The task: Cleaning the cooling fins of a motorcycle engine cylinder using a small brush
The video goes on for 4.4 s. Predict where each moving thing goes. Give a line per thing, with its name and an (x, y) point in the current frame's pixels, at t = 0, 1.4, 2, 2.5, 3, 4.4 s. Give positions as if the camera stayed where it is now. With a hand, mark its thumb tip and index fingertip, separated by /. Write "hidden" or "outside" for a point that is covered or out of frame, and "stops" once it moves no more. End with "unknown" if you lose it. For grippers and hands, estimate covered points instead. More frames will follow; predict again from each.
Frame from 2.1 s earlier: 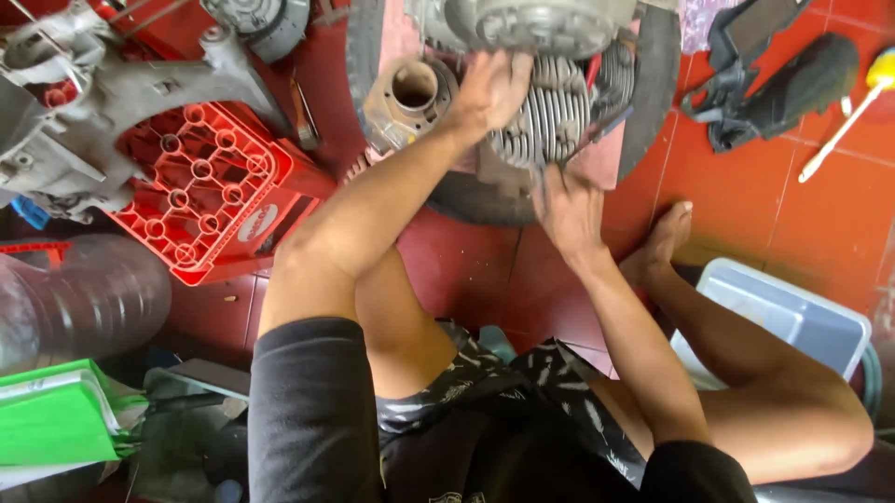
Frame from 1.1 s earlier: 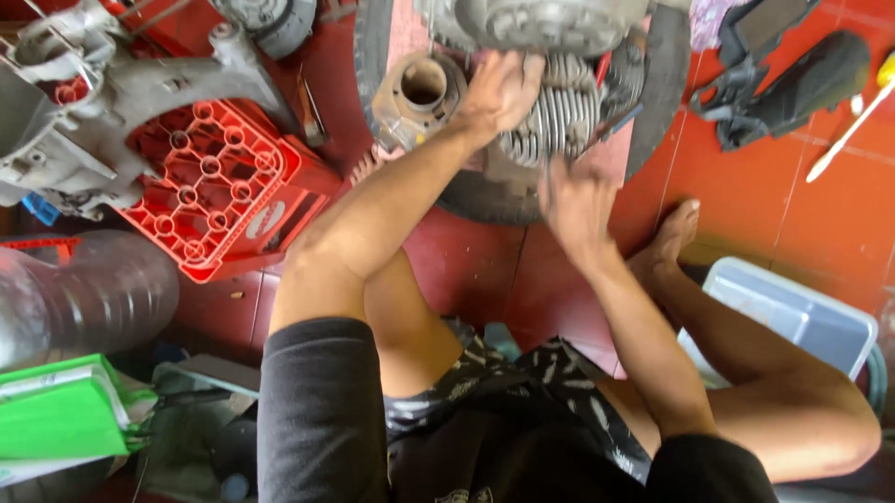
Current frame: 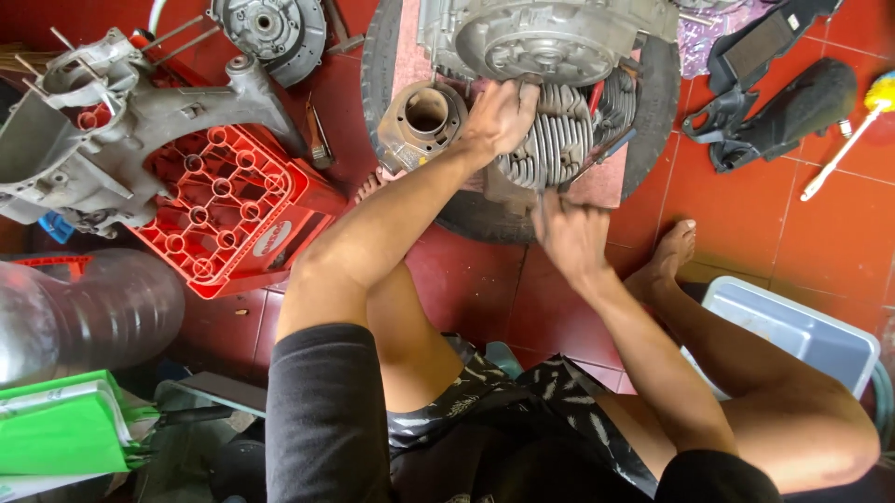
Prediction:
small flat brush: (540, 193) (545, 132) (568, 151) (547, 169) (542, 149) (538, 178)
left hand: (533, 88)/(530, 108) (530, 98)/(529, 104) (526, 99)/(532, 102) (519, 110)/(522, 101) (526, 90)/(525, 94) (521, 64)/(515, 89)
right hand: (545, 201)/(554, 197) (554, 160)/(561, 167) (570, 171)/(580, 189) (549, 172)/(558, 181) (551, 162)/(557, 164) (537, 183)/(547, 205)

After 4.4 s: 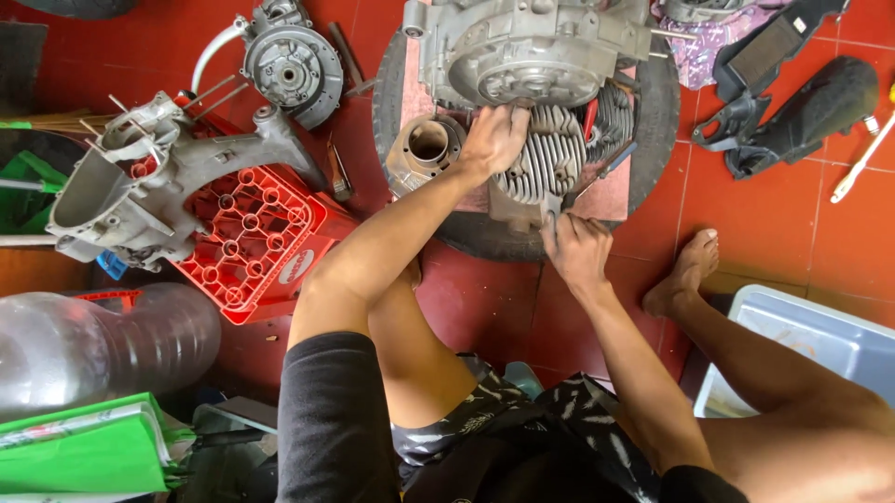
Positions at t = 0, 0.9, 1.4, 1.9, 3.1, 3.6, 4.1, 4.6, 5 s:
small flat brush: (551, 207) (551, 201) (550, 204) (546, 198) (548, 200) (543, 177) (543, 197) (553, 227) (551, 231)
left hand: (528, 107)/(527, 128) (533, 116)/(531, 132) (536, 116)/(534, 129) (534, 117)/(527, 131) (524, 146)/(504, 140) (519, 144)/(509, 138) (519, 154)/(511, 144) stops
right hand: (550, 212)/(562, 231) (552, 207)/(560, 226) (550, 202)/(558, 218) (546, 195)/(555, 212) (546, 206)/(555, 208) (547, 194)/(555, 203) (547, 206)/(555, 217) (553, 231)/(562, 247) (554, 239)/(559, 238)

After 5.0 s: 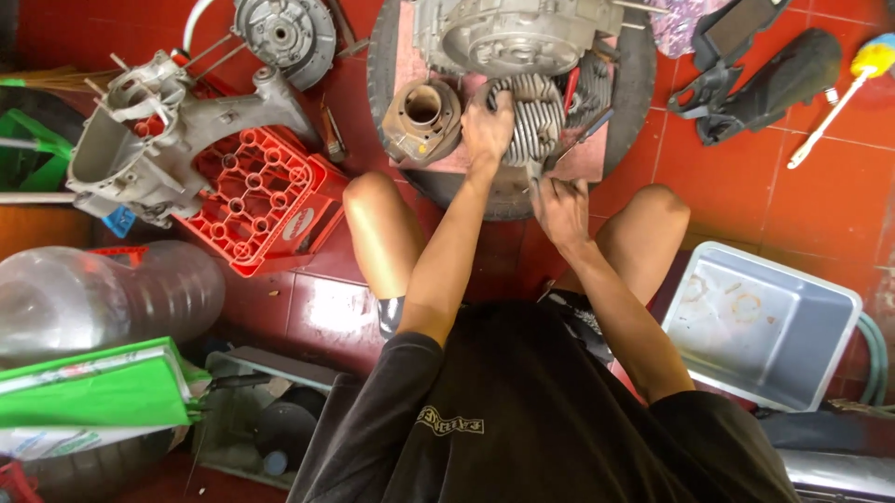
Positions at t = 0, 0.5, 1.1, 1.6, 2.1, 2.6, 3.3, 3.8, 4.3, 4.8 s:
small flat brush: (534, 173) (523, 171) (528, 157) (531, 116) (529, 127) (525, 143) (527, 152) (534, 168) (533, 154) (530, 176)
right hand: (538, 181)/(542, 180) (527, 179)/(532, 172) (534, 166)/(543, 171) (539, 136)/(547, 136) (534, 149)/(541, 150) (533, 158)/(540, 159) (530, 164)/(543, 170) (535, 177)/(543, 179) (539, 177)/(541, 177) (536, 185)/(536, 179)

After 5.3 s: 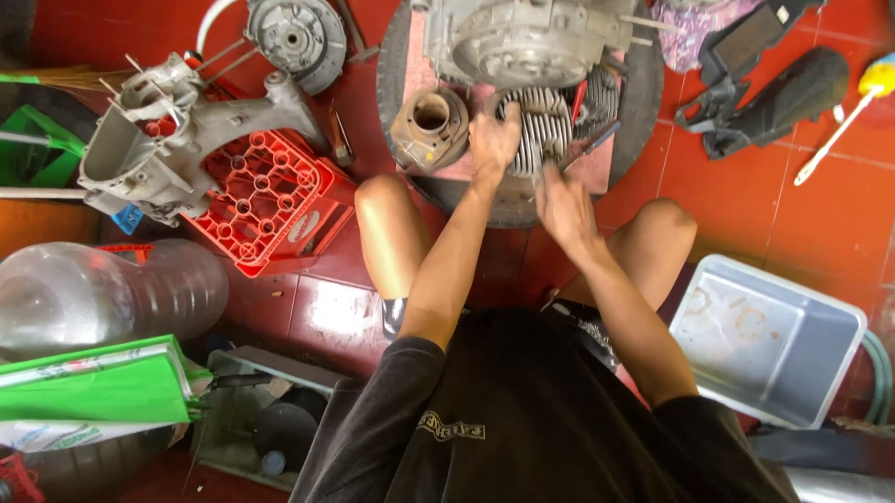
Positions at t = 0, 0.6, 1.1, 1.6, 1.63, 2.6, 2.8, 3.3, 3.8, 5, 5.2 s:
small flat brush: (538, 162) (535, 183) (539, 157) (539, 182) (535, 179) (538, 181) (540, 163) (542, 162) (540, 181) (541, 124) (538, 171)
right hand: (537, 183)/(543, 183) (536, 193)/(541, 190) (539, 179)/(545, 179) (538, 199)/(544, 196) (537, 198)/(543, 196) (540, 197)/(545, 195) (544, 184)/(549, 183) (542, 186)/(546, 188) (544, 193)/(551, 192) (545, 144)/(555, 149) (542, 180)/(549, 184)

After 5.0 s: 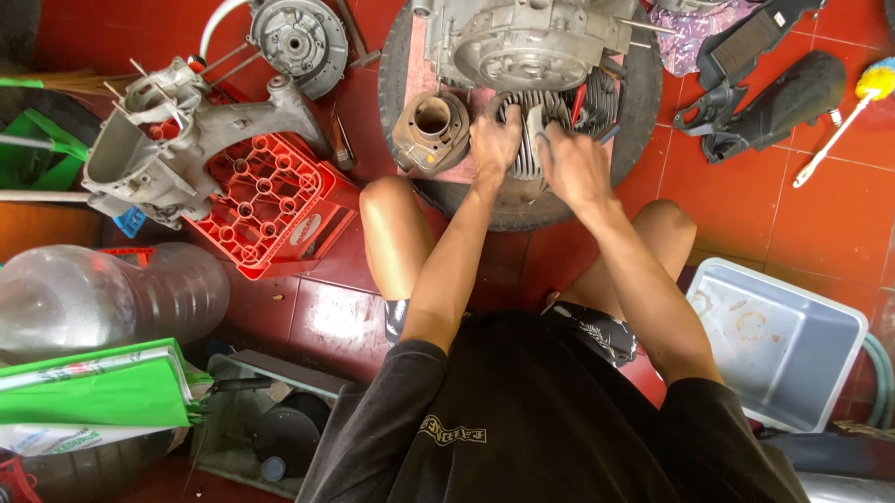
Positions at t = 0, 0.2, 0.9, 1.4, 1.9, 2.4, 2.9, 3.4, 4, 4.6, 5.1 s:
small flat brush: (536, 127) (534, 173) (549, 117) (546, 126) (546, 181) (538, 176) (542, 162) (540, 181) (541, 162) (537, 176) (540, 163)
right hand: (540, 147)/(550, 151) (537, 182)/(544, 185) (553, 141)/(559, 144) (554, 147)/(561, 147) (550, 191)/(550, 176) (545, 187)/(548, 185) (548, 186)/(551, 181) (544, 192)/(547, 185) (546, 180)/(550, 171) (538, 189)/(544, 189) (541, 182)/(547, 186)

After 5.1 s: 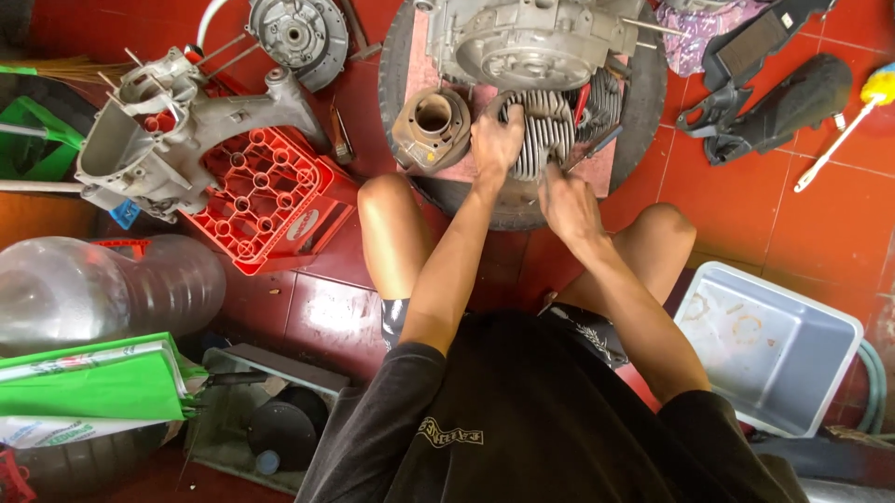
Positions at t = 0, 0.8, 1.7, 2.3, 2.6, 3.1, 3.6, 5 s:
small flat brush: (543, 163) (541, 183) (543, 163) (543, 164) (541, 180) (543, 156) (541, 186) (538, 153)
right hand: (544, 183)/(550, 186) (546, 197)/(552, 200) (545, 183)/(550, 184) (545, 185)/(552, 184) (543, 187)/(551, 191) (543, 175)/(550, 180) (539, 197)/(543, 196) (542, 173)/(542, 168)

